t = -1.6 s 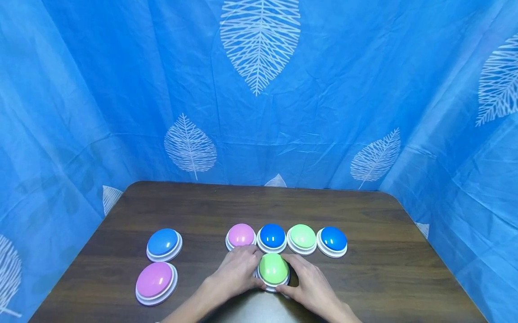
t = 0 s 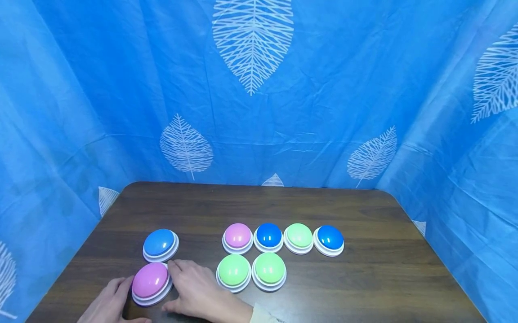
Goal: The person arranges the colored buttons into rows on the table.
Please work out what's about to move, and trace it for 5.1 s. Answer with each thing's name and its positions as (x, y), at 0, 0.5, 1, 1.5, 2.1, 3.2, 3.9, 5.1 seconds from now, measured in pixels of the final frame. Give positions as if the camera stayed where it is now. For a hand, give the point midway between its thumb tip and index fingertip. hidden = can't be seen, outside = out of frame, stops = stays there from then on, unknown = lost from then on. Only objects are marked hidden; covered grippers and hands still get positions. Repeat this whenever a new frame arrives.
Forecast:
pink button with white base: (151, 282) (151, 282) (149, 283) (175, 270) (225, 253) (296, 259) (307, 268) (304, 271)
left hand: (143, 300) (143, 293) (141, 291) (167, 278) (219, 260) (290, 265) (302, 273) (295, 276)
right hand: (164, 289) (159, 287) (158, 286) (181, 270) (232, 257) (306, 265) (316, 273) (311, 276)

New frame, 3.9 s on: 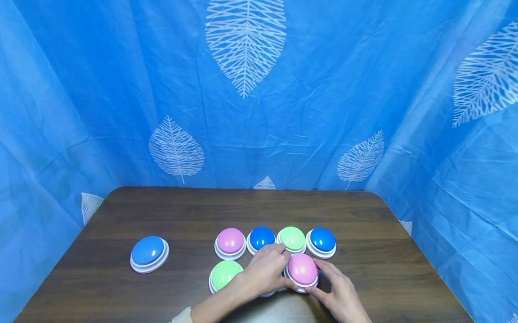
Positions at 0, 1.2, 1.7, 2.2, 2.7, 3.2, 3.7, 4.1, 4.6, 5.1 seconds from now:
pink button with white base: (302, 271) (295, 274) (289, 275) stops
light blue button with white base: (148, 252) (148, 252) (148, 252) (148, 252) (148, 252) (148, 252) (148, 251) (147, 250) (145, 245) (148, 239)
left hand: (296, 276) (289, 279) (277, 269) (227, 249) (162, 256) (142, 264) (142, 260) (142, 259) (141, 255) (141, 250)
right hand: (309, 275) (305, 279) (288, 262) (244, 244) (195, 244) (166, 254) (161, 254) (155, 253) (152, 247) (154, 240)

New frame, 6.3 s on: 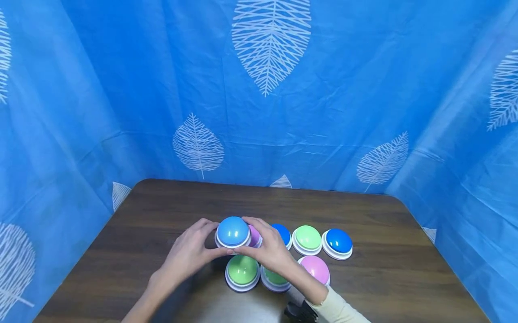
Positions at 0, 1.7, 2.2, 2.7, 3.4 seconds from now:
light blue button with white base: (233, 232) (356, 288) (355, 291) (351, 286) (351, 279)
left hand: (228, 241) (344, 291) (345, 294) (341, 289) (340, 284)
right hand: (238, 235) (364, 293) (362, 298) (358, 291) (357, 285)

